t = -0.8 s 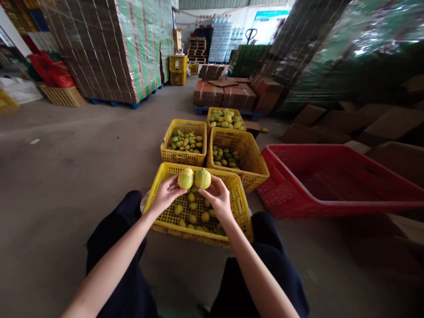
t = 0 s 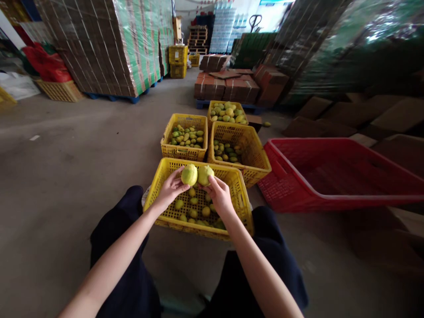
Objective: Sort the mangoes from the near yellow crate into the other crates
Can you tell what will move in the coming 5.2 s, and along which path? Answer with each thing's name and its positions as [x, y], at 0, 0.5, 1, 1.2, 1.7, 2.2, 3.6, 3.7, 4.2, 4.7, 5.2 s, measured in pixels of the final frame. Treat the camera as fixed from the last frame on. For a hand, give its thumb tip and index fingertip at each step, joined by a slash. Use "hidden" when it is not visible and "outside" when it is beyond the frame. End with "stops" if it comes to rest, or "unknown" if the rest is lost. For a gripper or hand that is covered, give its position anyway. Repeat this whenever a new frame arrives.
pale yellow mango: [189, 175] [190, 176] [187, 178] [187, 178] [187, 178] [187, 178] [186, 181] [186, 184] [185, 184] [183, 176] [184, 181]
yellow-green mango: [205, 175] [205, 175] [202, 177] [203, 177] [203, 176] [204, 176] [207, 187] [203, 187] [201, 190] [205, 189] [213, 190]
left hand: [190, 186]/[186, 168] [193, 190]/[187, 168] [193, 188]/[189, 171] [193, 188]/[189, 170] [193, 190]/[189, 169] [192, 191]/[189, 169] [185, 172]/[192, 173] [185, 174]/[190, 177] [182, 174]/[186, 178] [179, 169]/[186, 166] [180, 173]/[182, 166]
right hand: [209, 176]/[202, 175] [210, 176]/[203, 177] [206, 177]/[201, 180] [206, 177]/[201, 179] [207, 177]/[202, 179] [207, 178]/[203, 178] [209, 183]/[207, 180] [204, 187]/[204, 181] [195, 195]/[202, 183] [209, 179]/[202, 181] [222, 173]/[214, 176]

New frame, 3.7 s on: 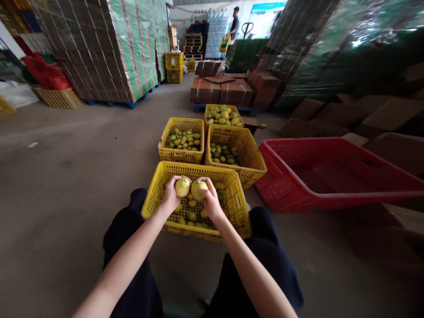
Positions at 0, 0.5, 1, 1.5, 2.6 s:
pale yellow mango: [182, 186] [181, 186] [179, 179] [180, 184] [166, 176]
yellow-green mango: [199, 189] [196, 192] [201, 190] [209, 191] [186, 210]
left hand: [180, 176]/[186, 179] [178, 177]/[181, 180] [175, 171]/[182, 169] [176, 176]/[178, 169] [162, 170]/[165, 162]
right hand: [199, 189]/[200, 183] [190, 197]/[196, 185] [204, 181]/[197, 183] [217, 175]/[209, 177] [184, 193]/[191, 196]

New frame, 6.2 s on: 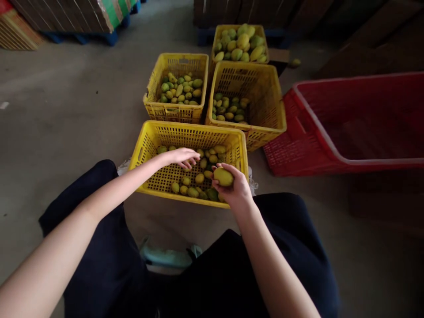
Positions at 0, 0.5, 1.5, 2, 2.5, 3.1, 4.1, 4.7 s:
oval yellow-green mango: [223, 177] [244, 183] [245, 186] [240, 179] [201, 159] [207, 152] [205, 142] [215, 146]
small yellow mango: hidden hidden hidden hidden [185, 145] [176, 124] [185, 135] [189, 138]
left hand: [188, 152]/[190, 154] [191, 167]/[186, 169] [208, 190]/[202, 184] unknown
right hand: [221, 162]/[219, 164] [244, 167]/[242, 170] [247, 172]/[245, 173] [244, 166]/[241, 166] [201, 152]/[199, 146] [215, 136]/[201, 143] [201, 149]/[212, 131] [223, 132]/[208, 141]

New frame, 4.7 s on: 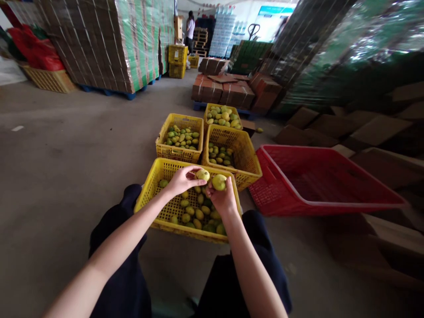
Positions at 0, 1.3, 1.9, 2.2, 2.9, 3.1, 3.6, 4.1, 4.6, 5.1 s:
oval yellow-green mango: [219, 182] [219, 177] [210, 184] [210, 184] [210, 187] [209, 190] [201, 196] [204, 197] [201, 192] [203, 192]
small yellow mango: [203, 175] [202, 172] [199, 176] [198, 177] [191, 176] [190, 178] [187, 176] stops
left hand: [207, 184]/[204, 172] [206, 180]/[206, 165] [197, 165]/[201, 178] [197, 166]/[201, 178] [192, 164]/[196, 174] [190, 167]/[196, 174] [186, 166]/[191, 171] stops
right hand: [225, 173]/[214, 179] [211, 182]/[225, 174] [216, 176]/[208, 180] [216, 174]/[206, 182] [217, 176]/[211, 181] [218, 177]/[210, 184] [209, 179]/[200, 187] [210, 185]/[202, 187] [202, 183]/[200, 186] [206, 183]/[201, 183]

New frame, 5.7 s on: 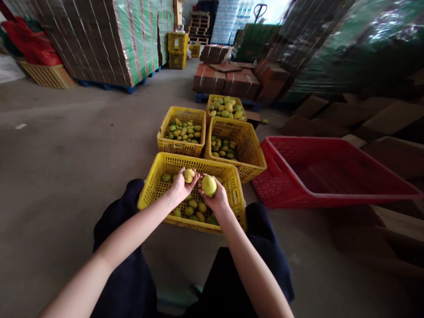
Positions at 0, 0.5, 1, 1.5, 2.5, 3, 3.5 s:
oval yellow-green mango: [209, 185] [209, 185] [203, 180] [205, 177] [195, 182] [199, 181] [207, 178]
small yellow mango: [189, 175] [185, 177] [183, 176] [184, 178] [179, 181] [184, 180] [193, 174]
left hand: [187, 167]/[193, 168] [182, 169]/[191, 169] [179, 170]/[192, 175] [191, 182]/[188, 180] [187, 188]/[189, 176] [192, 188]/[194, 176] [201, 182]/[202, 164]
right hand: [209, 174]/[205, 175] [214, 175]/[205, 174] [203, 177]/[200, 176] [201, 174]/[202, 174] [189, 191]/[193, 174] [192, 188]/[197, 172] [201, 182]/[205, 169]

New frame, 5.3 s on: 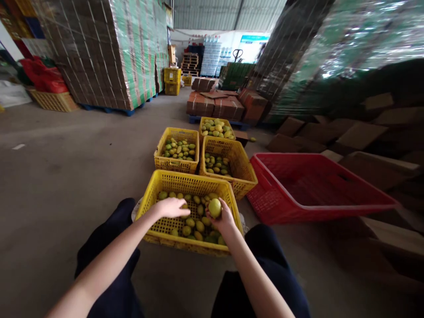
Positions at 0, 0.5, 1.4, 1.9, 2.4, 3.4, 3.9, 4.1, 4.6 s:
oval yellow-green mango: [215, 208] [203, 233] hidden hidden hidden hidden hidden hidden hidden
plump greenish mango: [162, 195] [162, 195] [162, 195] [167, 191] [180, 207] [231, 194] [220, 190] [214, 199] [211, 193]
small yellow-green mango: [187, 231] [187, 231] [187, 231] [187, 231] [187, 231] [188, 205] [189, 189] [180, 186] [193, 193]
right hand: [217, 199]/[213, 201] [202, 222]/[198, 226] [223, 200]/[223, 196] [220, 196]/[218, 198] [220, 198]/[219, 197] [232, 186]/[227, 189] [215, 191]/[216, 187] [216, 193]/[207, 197] [201, 200]/[211, 186]

